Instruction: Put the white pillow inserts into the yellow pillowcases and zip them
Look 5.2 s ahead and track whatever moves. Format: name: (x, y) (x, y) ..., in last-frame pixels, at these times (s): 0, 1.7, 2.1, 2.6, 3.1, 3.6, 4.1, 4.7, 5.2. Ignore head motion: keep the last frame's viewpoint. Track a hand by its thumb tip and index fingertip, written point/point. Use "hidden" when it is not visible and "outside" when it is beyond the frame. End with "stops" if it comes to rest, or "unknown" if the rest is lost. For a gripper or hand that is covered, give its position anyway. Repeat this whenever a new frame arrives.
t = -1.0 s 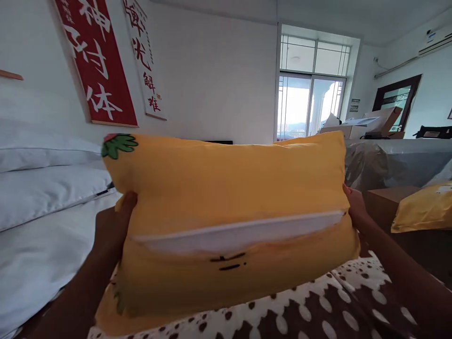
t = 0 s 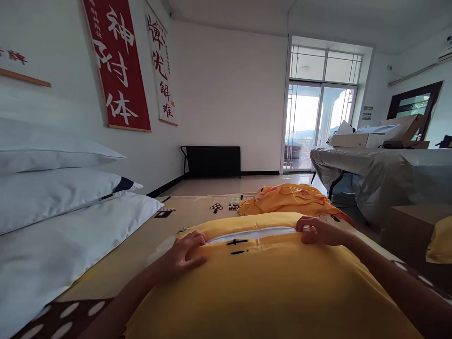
yellow pillowcase with white insert: (258, 278) (243, 224) (243, 233) (245, 218) (237, 219) (234, 218) (228, 214) (231, 211) (233, 210)
left hand: (208, 254)/(205, 253) (179, 224)/(171, 237) (191, 286)/(191, 285) (181, 241)/(188, 242) unknown
right hand: (301, 239)/(298, 236) (328, 201)/(330, 208) (333, 252)/(330, 252) (327, 232)/(321, 233) (311, 243)/(304, 244) (312, 238)/(304, 240) (312, 232)/(311, 233) (309, 233)/(307, 233) (305, 233)/(305, 235)

